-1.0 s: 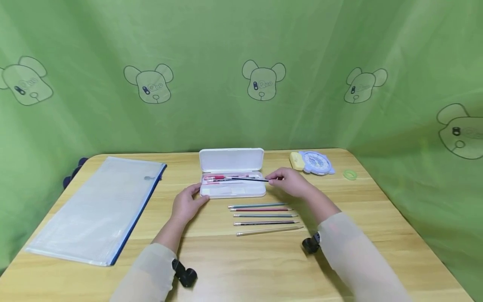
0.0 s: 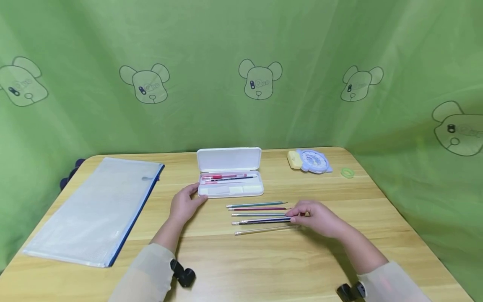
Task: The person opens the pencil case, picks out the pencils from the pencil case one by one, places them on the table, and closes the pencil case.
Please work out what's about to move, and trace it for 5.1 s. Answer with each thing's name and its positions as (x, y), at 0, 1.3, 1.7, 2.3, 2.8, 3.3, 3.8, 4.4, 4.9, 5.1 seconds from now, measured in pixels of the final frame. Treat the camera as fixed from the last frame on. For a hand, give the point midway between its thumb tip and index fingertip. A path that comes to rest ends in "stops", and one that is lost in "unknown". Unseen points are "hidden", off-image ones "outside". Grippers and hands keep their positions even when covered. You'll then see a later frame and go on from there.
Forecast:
dark blue striped pencil: (268, 221) (273, 236) stops
right hand: (300, 217) (299, 234) (299, 234) (285, 200) (267, 177) (259, 176) (257, 178) (257, 178) (261, 176) (266, 176)

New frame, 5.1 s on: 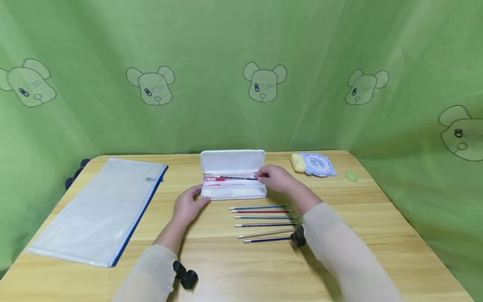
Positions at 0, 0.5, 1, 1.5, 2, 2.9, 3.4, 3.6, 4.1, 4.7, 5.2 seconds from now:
dark pencil with white lettering: (239, 178) (261, 187) (273, 218) (276, 241) (278, 245) stops
left hand: (218, 190) (219, 190) (219, 190) (218, 190) (218, 190) (218, 190) (218, 190) (218, 190) (219, 190) (218, 190) (218, 178)
right hand: (269, 178) (292, 189) (305, 217) (305, 237) (307, 243) (297, 219) (282, 174) (279, 162) (276, 152) (277, 161) (275, 177)

